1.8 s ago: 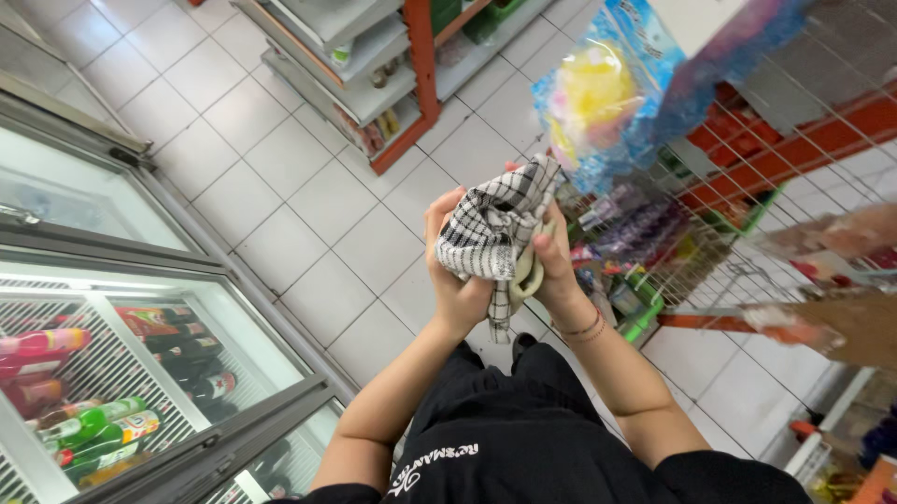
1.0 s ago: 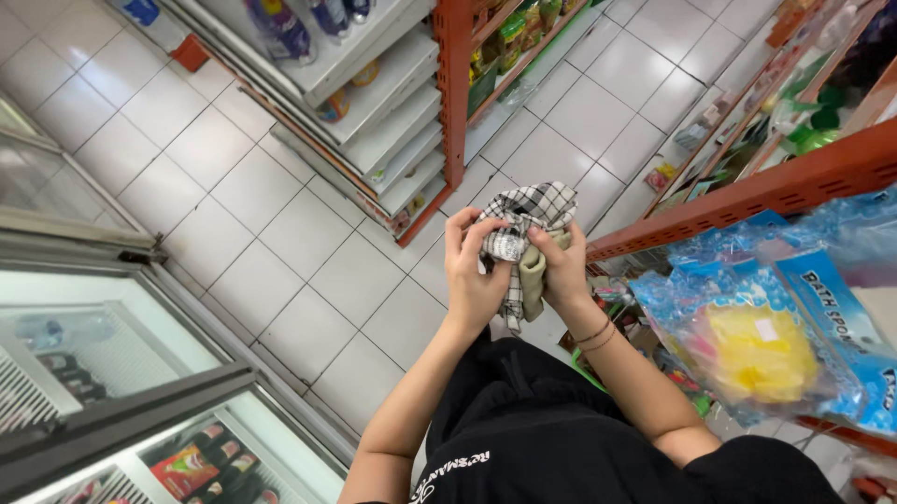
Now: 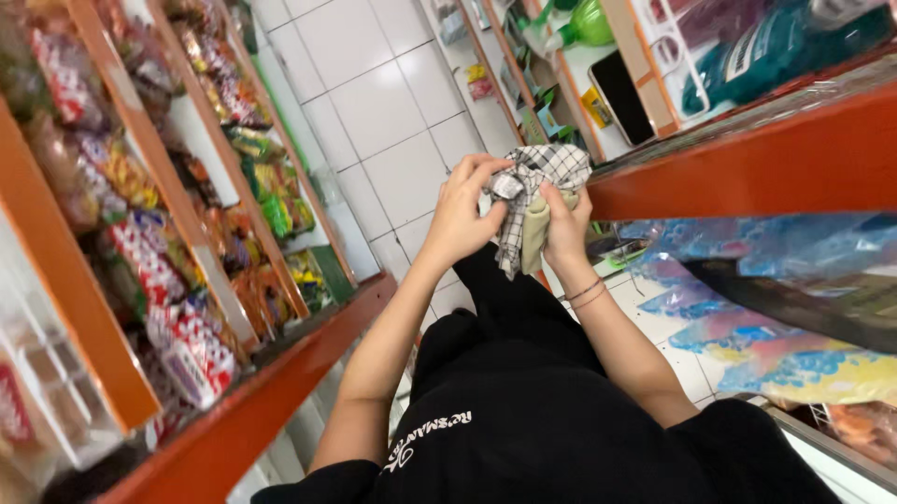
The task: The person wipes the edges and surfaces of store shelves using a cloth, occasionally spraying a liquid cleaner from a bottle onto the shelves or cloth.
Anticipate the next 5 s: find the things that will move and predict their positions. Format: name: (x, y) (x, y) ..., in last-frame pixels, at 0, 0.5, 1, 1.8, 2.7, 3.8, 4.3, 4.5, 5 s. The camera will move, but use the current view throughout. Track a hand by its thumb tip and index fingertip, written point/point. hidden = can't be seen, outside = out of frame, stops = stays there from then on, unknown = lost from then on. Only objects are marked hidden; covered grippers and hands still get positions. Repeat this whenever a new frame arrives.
black and white checkered cloth: (535, 185) (613, 229) (625, 261) (596, 295) (519, 390) outside outside outside hidden
pale green cloth: (535, 231) (614, 266) (619, 299) (589, 326) (576, 355) outside outside outside hidden
green spray bottle: (582, 24) (634, 117) (637, 160) (595, 243) outside hidden hidden hidden hidden
left hand: (498, 210)/(507, 173) (595, 140)/(584, 138) (608, 167)/(604, 179) (509, 209)/(511, 214) outside unknown
right hand: (548, 184)/(555, 168) (632, 227)/(645, 219) (644, 266)/(660, 257) (614, 291)/(634, 272) (558, 312)/(513, 289) outside outside outside unknown

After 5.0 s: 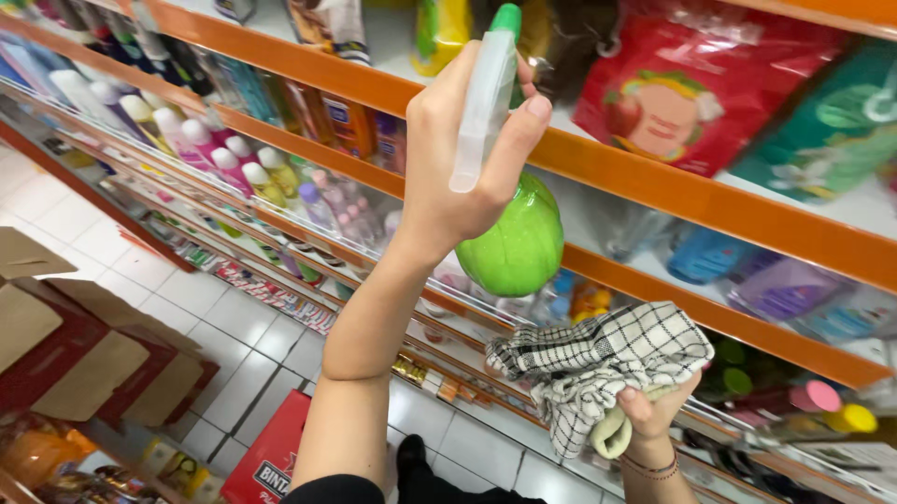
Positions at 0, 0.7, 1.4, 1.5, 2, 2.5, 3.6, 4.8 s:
black and white checkered cloth: (603, 364) (453, 272) (431, 258) (436, 264) (465, 300) (553, 350) outside (516, 363)
pale green cloth: (612, 431) (468, 326) (445, 307) (449, 312) (464, 352) (537, 400) outside (512, 412)
green spray bottle: (507, 217) (239, 123) (193, 169) (203, 168) (300, 191) (439, 241) (710, 367) (420, 293)
left hand: (541, 101)/(521, 89) outside (182, 96)/(177, 86) (201, 105)/(192, 91) (337, 155)/(328, 131) (490, 216)/(483, 181) (816, 364)/(821, 317) (452, 258)/(445, 238)
right hand: (630, 383)/(651, 330) (473, 286)/(498, 241) (449, 266)/(472, 227) (452, 275)/(477, 236) (478, 317)/(504, 280) (562, 367)/(602, 334) outside (530, 375)/(566, 345)

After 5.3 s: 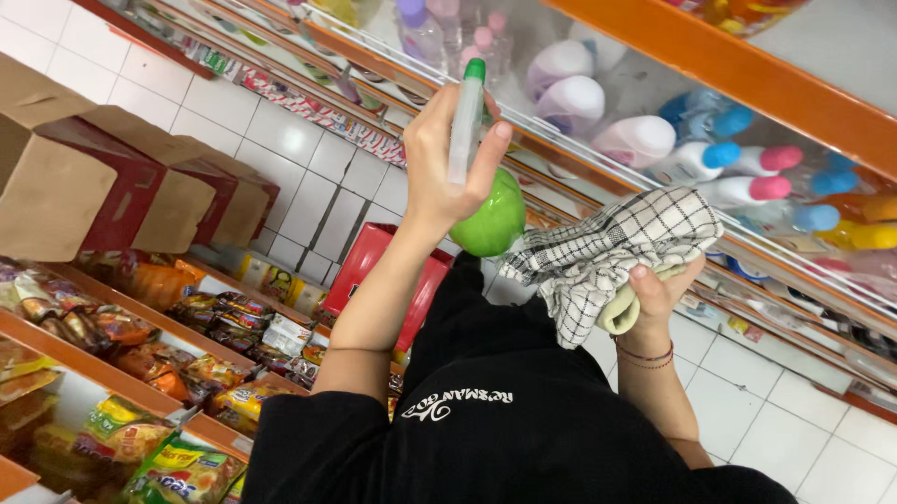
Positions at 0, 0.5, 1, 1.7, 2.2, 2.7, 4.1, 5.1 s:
black and white checkered cloth: (614, 252) (573, 216) (597, 209) (777, 285) (749, 302) (765, 274) (549, 223) (459, 282)
pale green cloth: (621, 308) (593, 269) (608, 266) (683, 320) (730, 355) (751, 325) (465, 268) (482, 315)
green spray bottle: (485, 203) (426, 158) (449, 213) (780, 153) (834, 122) (800, 111) hidden hidden
left hand: (506, 124)/(490, 108) (407, 67)/(389, 61) (526, 158)/(488, 126) (773, 255)/(816, 259) (857, 111)/outside (772, 92)/(880, 64) (466, 277)/(448, 268) (481, 327)/(463, 316)
right hand: (642, 268)/(665, 215) (600, 222)/(610, 169) (619, 221)/(632, 170) (762, 317)/(803, 294) (788, 331)/(831, 292) (821, 302)/(864, 274) (537, 197)/(535, 161) (456, 287)/(461, 294)

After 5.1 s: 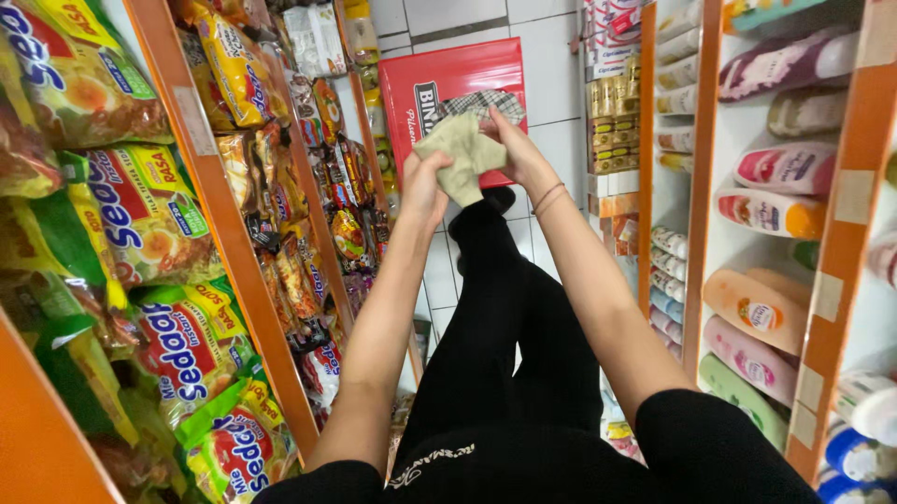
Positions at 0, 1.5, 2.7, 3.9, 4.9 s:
pale green cloth: (460, 151) hidden outside outside outside

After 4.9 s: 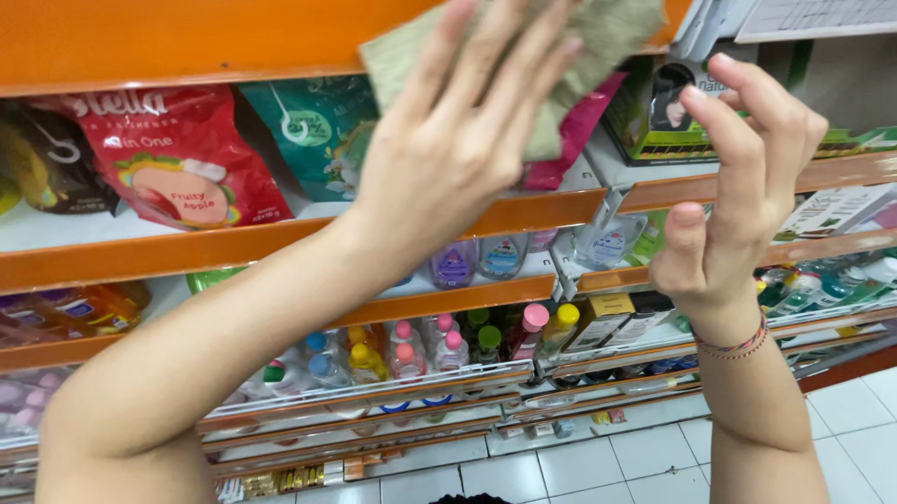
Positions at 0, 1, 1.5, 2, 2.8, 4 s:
pale green cloth: (519, 63) (338, 117) (323, 115) outside outside outside
left hand: (489, 121)/(529, 47) (314, 151)/(294, 69) (382, 131)/(389, 44) outside outside outside
right hand: (683, 200)/(692, 91) (661, 187)/(662, 84) (462, 214)/(459, 116) (234, 248)/(205, 164) (253, 219)/(232, 192) outside

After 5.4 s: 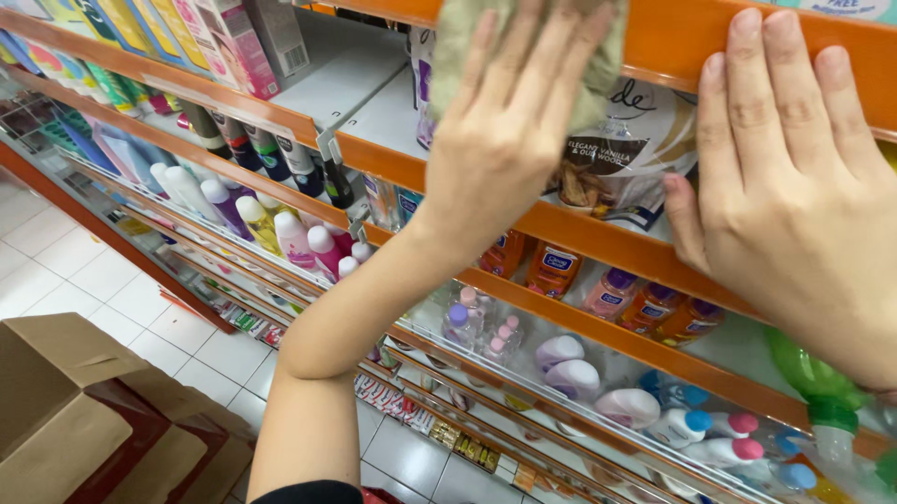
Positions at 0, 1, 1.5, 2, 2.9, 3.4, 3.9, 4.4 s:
pale green cloth: (526, 63) (468, 80) (616, 153) (820, 223) outside outside outside outside
left hand: (534, 100)/(576, 11) (443, 104)/(454, 35) (568, 160)/(601, 140) (833, 248)/outside outside outside outside outside
right hand: (687, 181)/(727, 60) (663, 164)/(686, 56) unknown

